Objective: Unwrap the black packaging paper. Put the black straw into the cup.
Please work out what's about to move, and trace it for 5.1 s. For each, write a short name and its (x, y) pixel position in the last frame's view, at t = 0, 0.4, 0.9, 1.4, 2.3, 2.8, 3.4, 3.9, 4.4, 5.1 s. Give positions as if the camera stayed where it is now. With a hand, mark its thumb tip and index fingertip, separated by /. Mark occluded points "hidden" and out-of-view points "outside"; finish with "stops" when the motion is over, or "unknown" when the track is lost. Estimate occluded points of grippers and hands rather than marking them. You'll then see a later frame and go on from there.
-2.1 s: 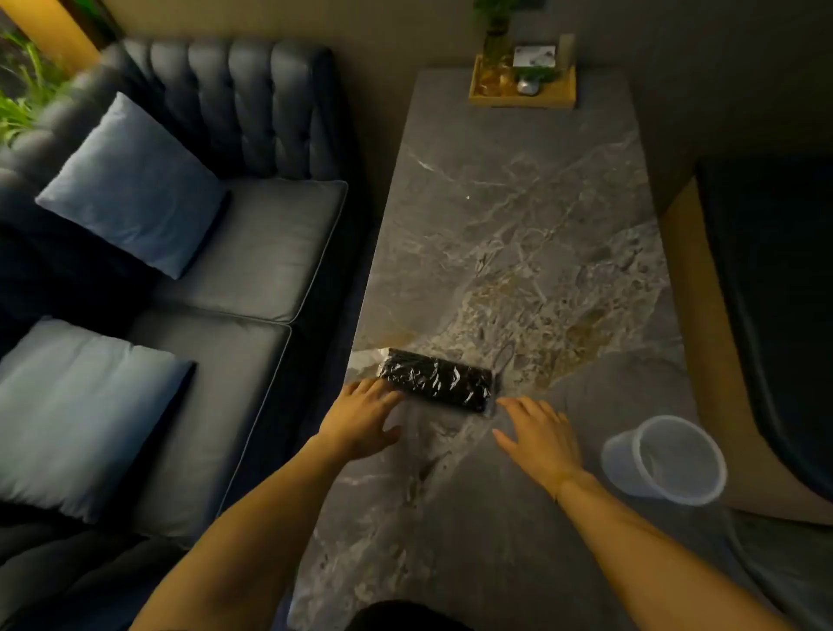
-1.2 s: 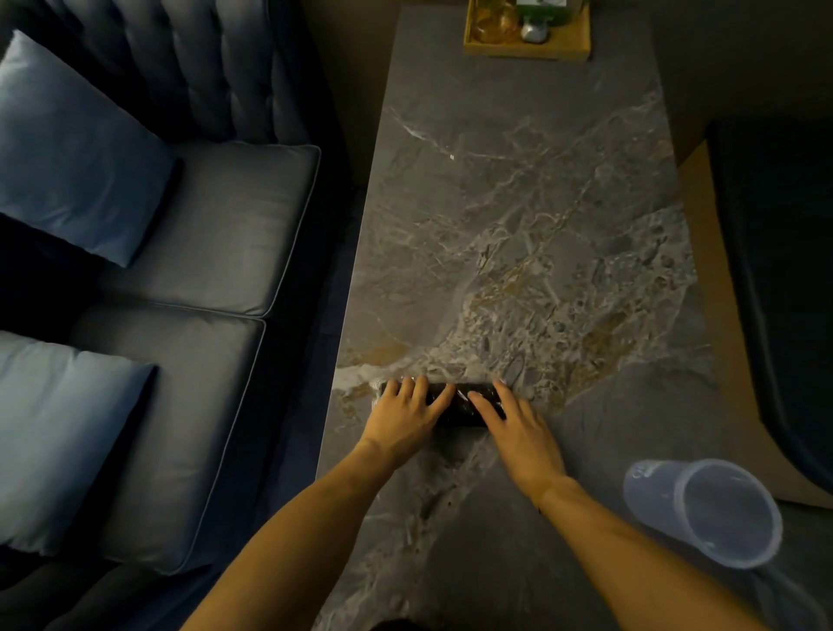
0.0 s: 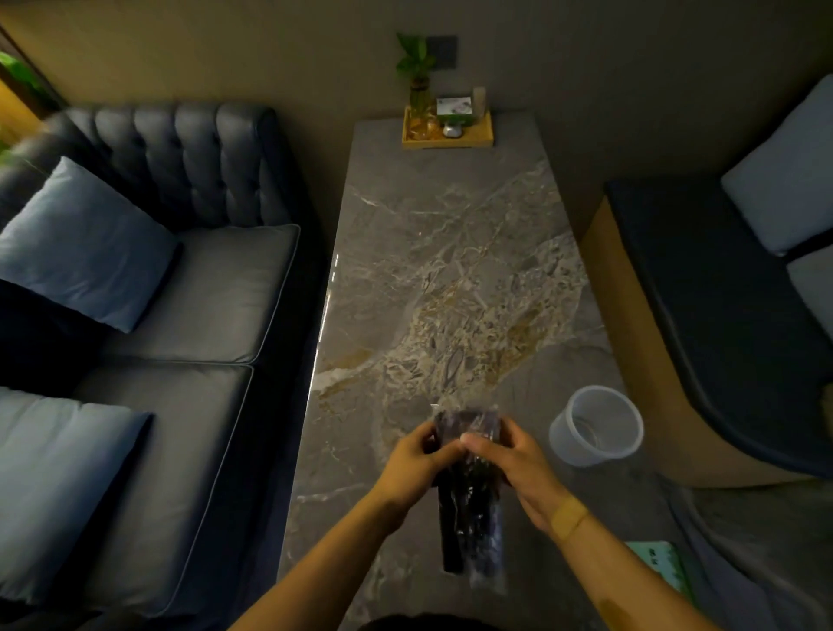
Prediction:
bundle of black straws: (469, 501) (501, 525) (513, 534) (513, 536) (474, 521) (477, 543) (458, 516) (448, 490) (444, 466) (436, 450)
transparent plastic wrapping sheet: (471, 497) (499, 512) (515, 524) (509, 522) (480, 516) (478, 532) (466, 499) (453, 485) (455, 492) (439, 461)
left hand: (465, 443)/(464, 431) (481, 467)/(469, 412) (481, 475)/(483, 437) (437, 404)/(447, 406) (463, 441)/(456, 434) (471, 452)/(473, 446) (431, 432)/(434, 431) (442, 419)/(445, 419) (468, 426)/(455, 402) (393, 416)/(396, 406)
right hand: (462, 444)/(465, 422) (479, 486)/(475, 455) (491, 522)/(479, 459) (500, 544)/(478, 481) (453, 478)/(465, 438) (464, 465)/(467, 425) (515, 433)/(507, 431) (489, 424)/(480, 428) (468, 415)/(463, 425) (501, 402)/(500, 415)

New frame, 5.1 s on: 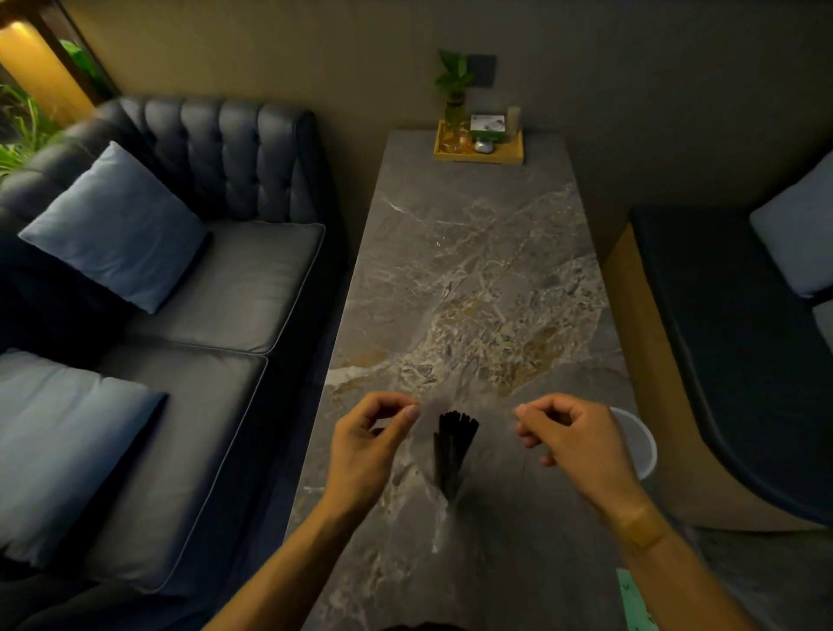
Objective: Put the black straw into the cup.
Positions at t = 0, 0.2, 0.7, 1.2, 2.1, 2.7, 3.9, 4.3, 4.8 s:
bundle of black straws: (453, 450) (456, 450) (450, 457) (460, 444) (456, 430) (478, 408) (544, 399) (565, 402) (613, 431)
transparent plastic wrapping sheet: (456, 462) (458, 459) (440, 462) (436, 442) (441, 419) (518, 410) (598, 394) (628, 388) (671, 382)
left hand: (414, 413)/(417, 404) (409, 409)/(411, 402) (417, 391)/(419, 383) (390, 523)/(398, 473) (375, 433)/(375, 434) (422, 371)/(424, 363) (528, 320)/(538, 311) (586, 305)/(606, 299) (683, 294)/(695, 286)
right hand: (520, 411)/(519, 423) (529, 410)/(530, 416) (456, 444)/(460, 436) (460, 411)/(462, 408) (535, 386)/(536, 388) (651, 410)/(649, 413) (679, 427)/(670, 429) (684, 438)/(682, 442) (686, 454)/(685, 457)

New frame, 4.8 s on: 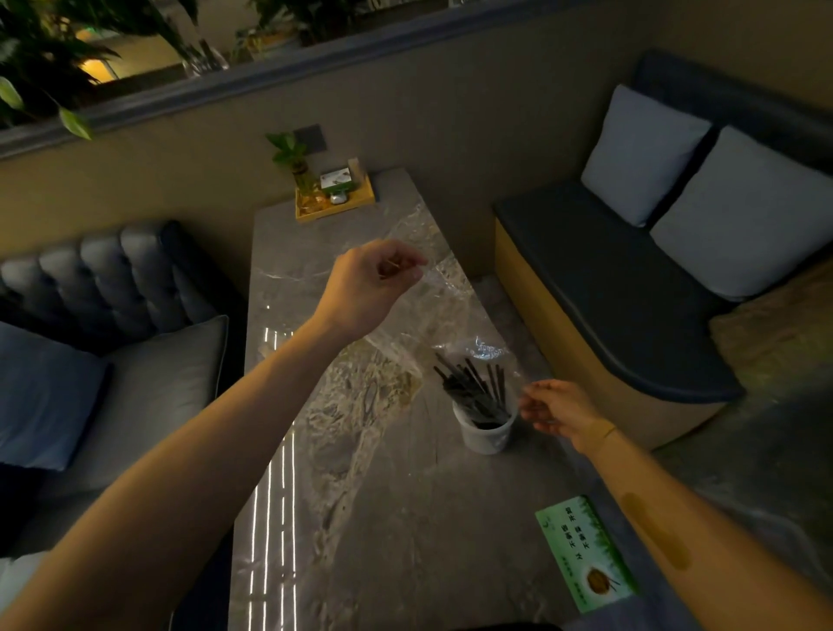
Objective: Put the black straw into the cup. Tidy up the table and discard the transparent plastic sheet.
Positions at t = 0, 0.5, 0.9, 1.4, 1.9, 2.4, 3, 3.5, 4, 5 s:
transparent plastic wrapping sheet: (449, 338) (425, 326) (385, 309) (305, 354) (266, 483) (317, 566) (329, 593) (337, 584) stops
left hand: (417, 270)/(424, 261) (389, 248)/(393, 238) (331, 229)/(330, 214) (201, 298)/(199, 288) (165, 493)/(161, 489) (223, 573)/(222, 573) (244, 580)/(241, 579) (279, 542)/(279, 538) (386, 476)/(382, 449) (506, 385)/(480, 354)
right hand: (525, 389)/(524, 392) (512, 376)/(511, 381) (495, 360)/(492, 365) (432, 353)/(436, 355) (356, 404)/(360, 412) (400, 509)/(397, 498) (412, 532)/(418, 510) (442, 513)/(449, 499) (523, 449)/(532, 434) (471, 414)/(469, 370)

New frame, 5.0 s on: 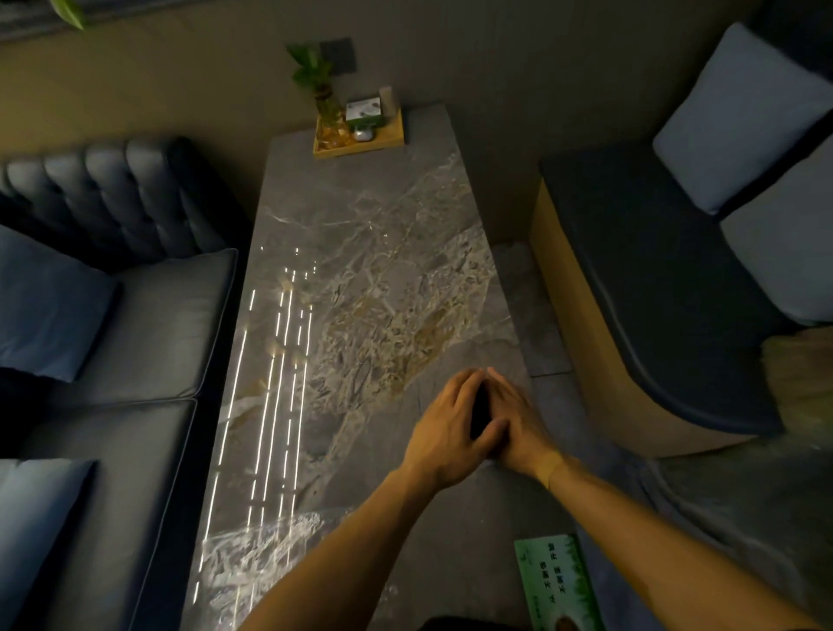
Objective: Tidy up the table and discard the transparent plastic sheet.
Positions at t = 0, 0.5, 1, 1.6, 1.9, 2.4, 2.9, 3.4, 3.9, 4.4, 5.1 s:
bundle of black straws: (480, 409) (500, 415) (496, 415) (471, 415) (468, 417) stops
transparent plastic wrapping sheet: (293, 566) (293, 566) (293, 566) (293, 566) (293, 566) (293, 566) (293, 566) (293, 566) (293, 566) (293, 566) (249, 630)
left hand: (506, 416)/(484, 368) (515, 405)/(509, 381) (505, 408)/(503, 383) (485, 426)/(470, 382) (481, 432)/(461, 376) (457, 454)/(410, 391) (369, 515)/(354, 463) (233, 607)/(240, 542) (207, 597)/(213, 519) (236, 568)/(240, 510) (224, 582)/(225, 577)

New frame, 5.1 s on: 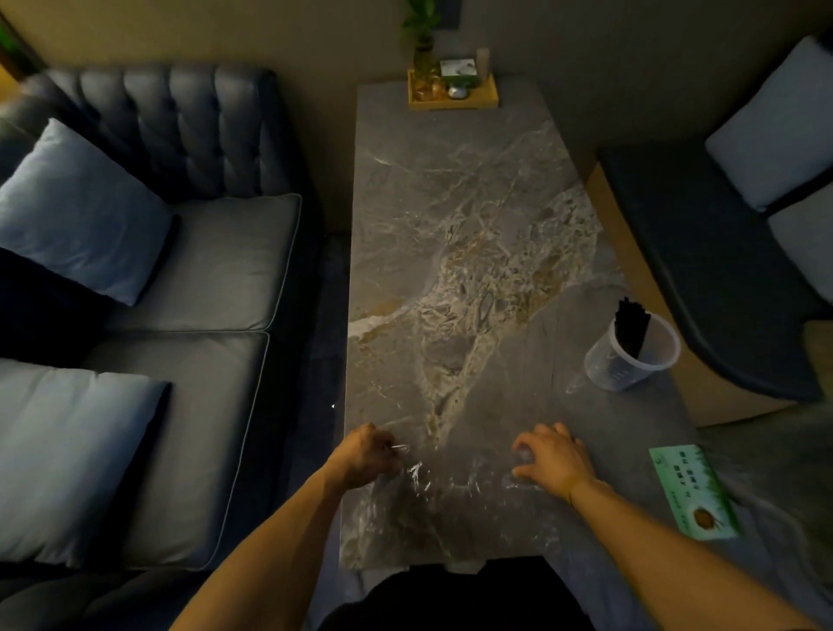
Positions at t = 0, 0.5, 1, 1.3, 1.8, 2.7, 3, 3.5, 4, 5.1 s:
transparent plastic wrapping sheet: (453, 492) (563, 520) outside outside outside outside outside outside hidden hidden
left hand: (396, 464)/(392, 462) (476, 471)/(475, 471) outside outside outside outside outside outside unknown
right hand: (517, 472)/(517, 451) (653, 504)/(656, 498) outside outside outside outside outside unknown

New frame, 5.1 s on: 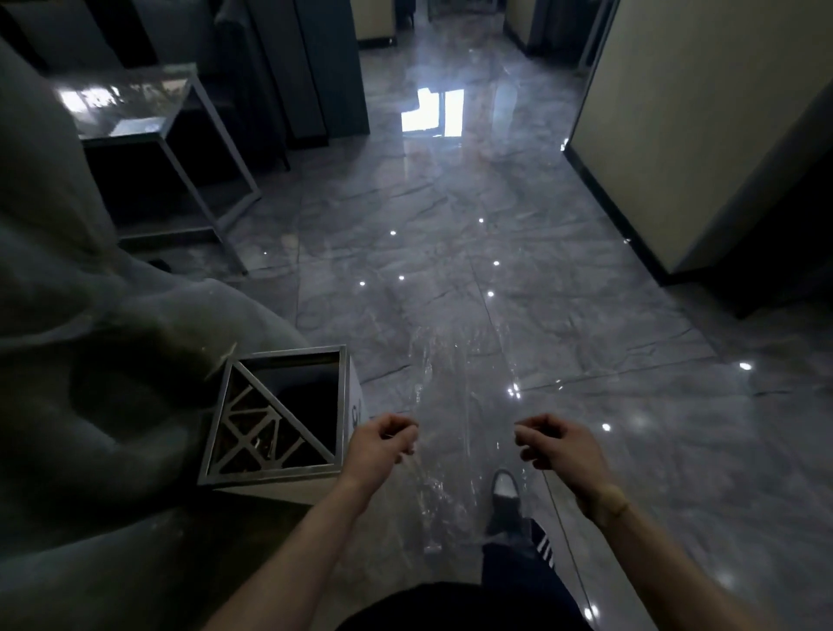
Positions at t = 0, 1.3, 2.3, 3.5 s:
transparent plastic wrapping sheet: (462, 440) (363, 333) (334, 344) (336, 366)
left hand: (413, 432)/(417, 428) (329, 368)/(330, 366) (347, 385)/(345, 382) (351, 386)/(326, 395)
right hand: (518, 431)/(516, 431) (369, 297)/(366, 299) (321, 300)/(312, 311) (334, 337)/(321, 350)

